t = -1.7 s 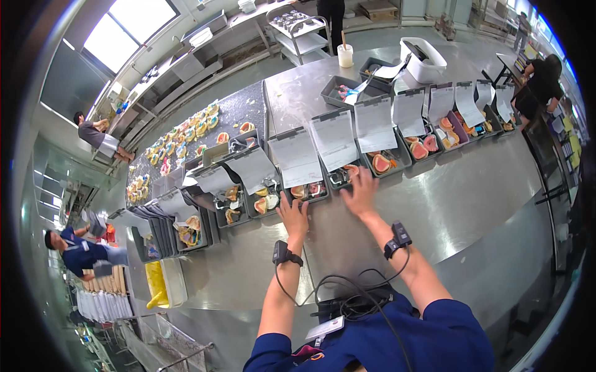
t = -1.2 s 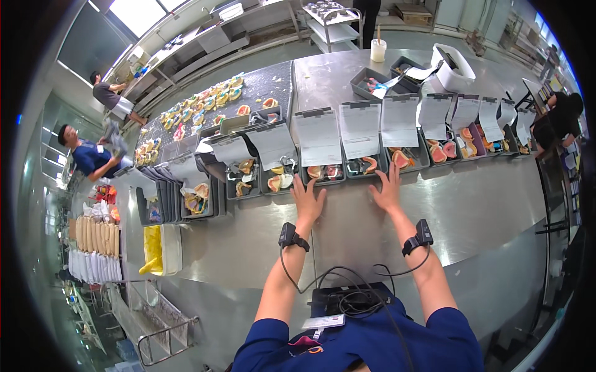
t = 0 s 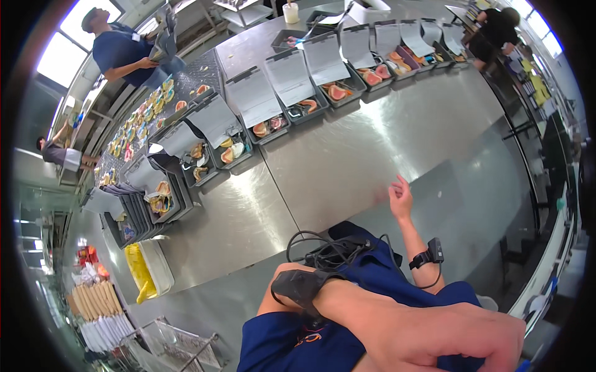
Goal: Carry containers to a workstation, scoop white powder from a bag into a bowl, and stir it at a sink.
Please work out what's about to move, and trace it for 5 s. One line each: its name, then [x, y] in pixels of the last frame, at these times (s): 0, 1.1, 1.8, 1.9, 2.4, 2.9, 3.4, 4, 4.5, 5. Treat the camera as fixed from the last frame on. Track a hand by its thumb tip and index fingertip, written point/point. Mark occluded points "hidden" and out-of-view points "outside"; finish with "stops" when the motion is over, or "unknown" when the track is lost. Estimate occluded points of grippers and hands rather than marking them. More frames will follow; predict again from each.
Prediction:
left hand: outside [284, 353]/[285, 353] [193, 346]/[195, 345] [180, 347]/[182, 347] [149, 339]/[150, 338] [127, 320]/[127, 319] [92, 267]/[94, 268] [93, 251]/[95, 252] [83, 209]/[85, 210] [85, 190]/[86, 191]
right hand: [390, 188]/[397, 175] [281, 266]/[284, 267] [182, 297]/[187, 297] [178, 302]/[183, 300] [149, 304]/[150, 303] [121, 278]/[123, 280] [44, 268]/[40, 260] [39, 229]/[36, 222] [37, 196]/[35, 190] [41, 156]/[40, 151]

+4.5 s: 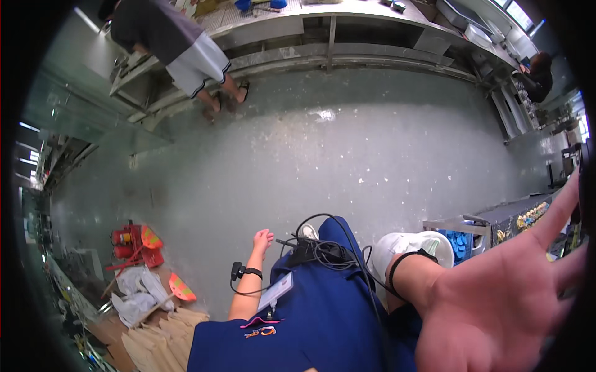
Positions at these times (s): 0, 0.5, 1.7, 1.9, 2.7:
blue rubber mixing bowl: [277, 4] [277, 4] outside outside outside
wooden-handled metal spatula: [267, 9] [267, 9] [267, 9] [267, 9] [303, 18]
left hand: [267, 229]/[268, 230] [274, 172]/[275, 176] [278, 0]/[270, 1] outside outside

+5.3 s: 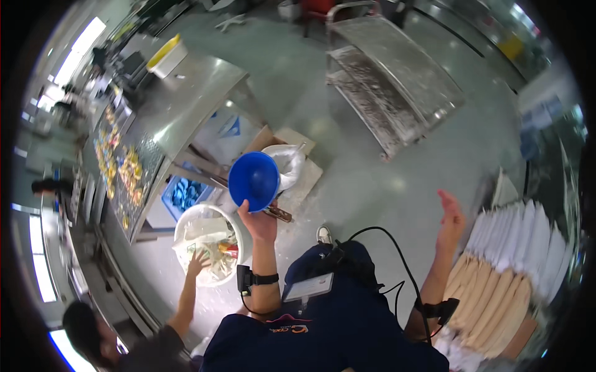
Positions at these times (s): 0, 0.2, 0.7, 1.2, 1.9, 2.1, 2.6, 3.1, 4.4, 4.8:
blue rubber mixing bowl: [253, 181] [227, 189] [226, 152] [272, 223] [287, 218] [284, 218] [295, 237] [288, 248] [273, 200] [266, 166]
wooden-handled metal spatula: [273, 212] [254, 204] [244, 163] [292, 208] [306, 201] [302, 204] [313, 226] [305, 239] [288, 194] [282, 169]
long-handled metal ladle: [297, 153] [297, 153] [297, 153] [295, 155] [282, 147] [284, 144] [275, 152] [276, 156] [282, 134] [268, 104]
left hand: [243, 201]/[254, 189] [223, 206]/[229, 194] [223, 168]/[215, 167] [274, 232]/[274, 228] [290, 225]/[289, 223] [288, 227]/[287, 225] [299, 248]/[297, 244] [293, 259]/[291, 255] [274, 213]/[271, 207] [264, 167]/[266, 179]
right hand: [447, 203]/[438, 211] [402, 152]/[397, 160] [315, 94]/[316, 102] [304, 147]/[313, 145] [301, 139]/[290, 141] [308, 129]/[297, 134] [289, 146]/[282, 145] [287, 143]/[285, 144] [303, 124]/[316, 123] [313, 84]/[322, 84]

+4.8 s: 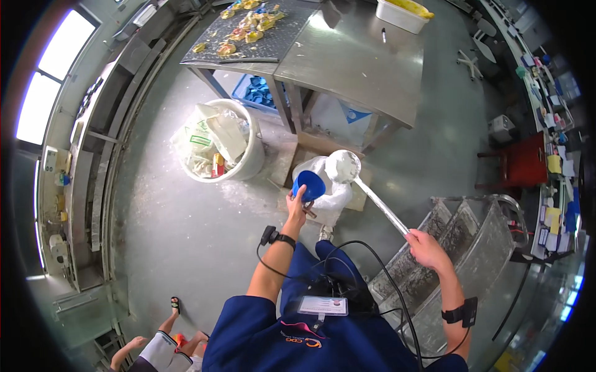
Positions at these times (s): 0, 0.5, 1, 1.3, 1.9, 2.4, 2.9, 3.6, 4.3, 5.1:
blue rubber mixing bowl: [309, 186] [325, 168] [317, 161] [318, 154] [324, 153] [299, 161] [257, 187] [222, 270] [245, 239] [301, 166]
wooden-handled metal spatula: [306, 210] [318, 192] [303, 180] [304, 178] [307, 176] [288, 186] [270, 220] [246, 284] [261, 262] [293, 194]
long-handled metal ladle: [368, 192] [351, 223] [336, 229] [334, 218] [355, 205] [377, 189] [352, 205] [331, 192] [346, 196] [351, 203]
left hand: [304, 187]/[296, 188] [322, 170]/[311, 167] [309, 166]/[308, 163] [307, 161]/[307, 156] [308, 160]/[310, 154] [284, 173]/[298, 162] [245, 208]/[256, 189] [219, 290]/[216, 270] [234, 258]/[241, 239] [288, 178]/[291, 173]
right hand: [408, 236]/[411, 245] [359, 292]/[369, 270] [345, 295]/[355, 279] [342, 294]/[350, 282] [358, 294]/[365, 284] [384, 279]/[389, 266] [361, 243]/[368, 232] [333, 207]/[335, 204] [371, 219]/[369, 216] [400, 277]/[400, 258]

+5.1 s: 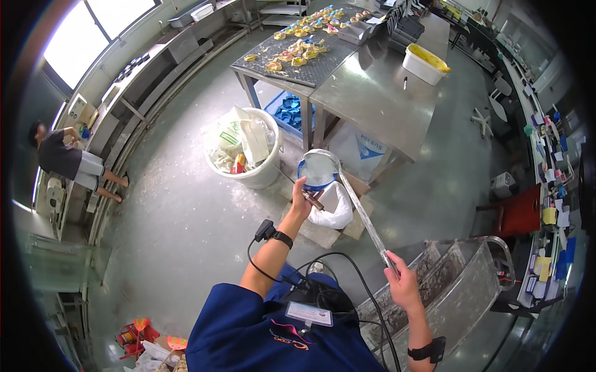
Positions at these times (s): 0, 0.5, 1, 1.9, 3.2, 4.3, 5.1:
blue rubber mixing bowl: [318, 172] [315, 169] [317, 167] [199, 206] [136, 96] [147, 43] [141, 48]
wooden-handled metal spatula: [305, 194] [309, 193] [311, 194] [202, 228] [130, 107] [147, 47] [145, 47]
long-handled metal ladle: [355, 200] [359, 211] [361, 206] [338, 217] hidden hidden hidden
left hand: [305, 178]/[308, 177] [303, 173]/[312, 171] [303, 173]/[314, 169] [186, 218]/[196, 210] [126, 100]/[136, 98] [141, 45]/[146, 45] [138, 48]/[140, 51]
right hand: [388, 271]/[390, 255] [387, 279]/[392, 263] [386, 278]/[390, 264] [339, 226]/[353, 219] [128, 74]/[127, 84] [179, 17]/[175, 20] [163, 37]/[164, 37]

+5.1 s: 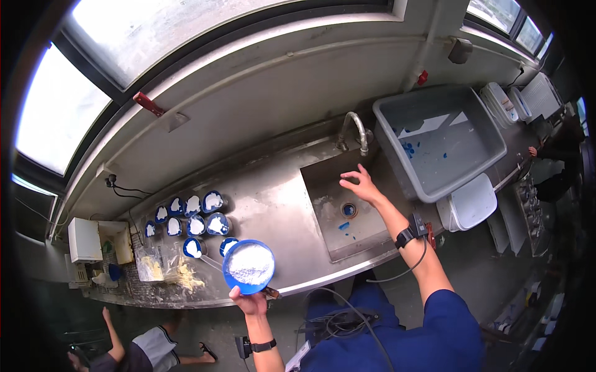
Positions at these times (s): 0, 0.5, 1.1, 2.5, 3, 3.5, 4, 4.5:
blue rubber mixing bowl: [249, 267] [284, 251] [362, 231] [354, 176] [345, 207] [338, 225] [341, 221] [361, 201]
wooden-handled metal spatula: [266, 290] [303, 273] [331, 232] [418, 205] [369, 185] [353, 210] [356, 211] [376, 193]
left hand: [235, 287]/[240, 265] [274, 273]/[271, 254] [344, 249]/[343, 227] [341, 179]/[351, 171] [330, 215]/[338, 202] [323, 235]/[329, 218] [323, 228]/[330, 210] [343, 205]/[354, 192]
right hand: [341, 184]/[343, 176] [349, 171]/[347, 174] [347, 223]/[333, 228] [431, 219]/[426, 208] [395, 182]/[381, 173] [361, 205]/[369, 196] [366, 206]/[377, 196] [385, 191]/[392, 185]

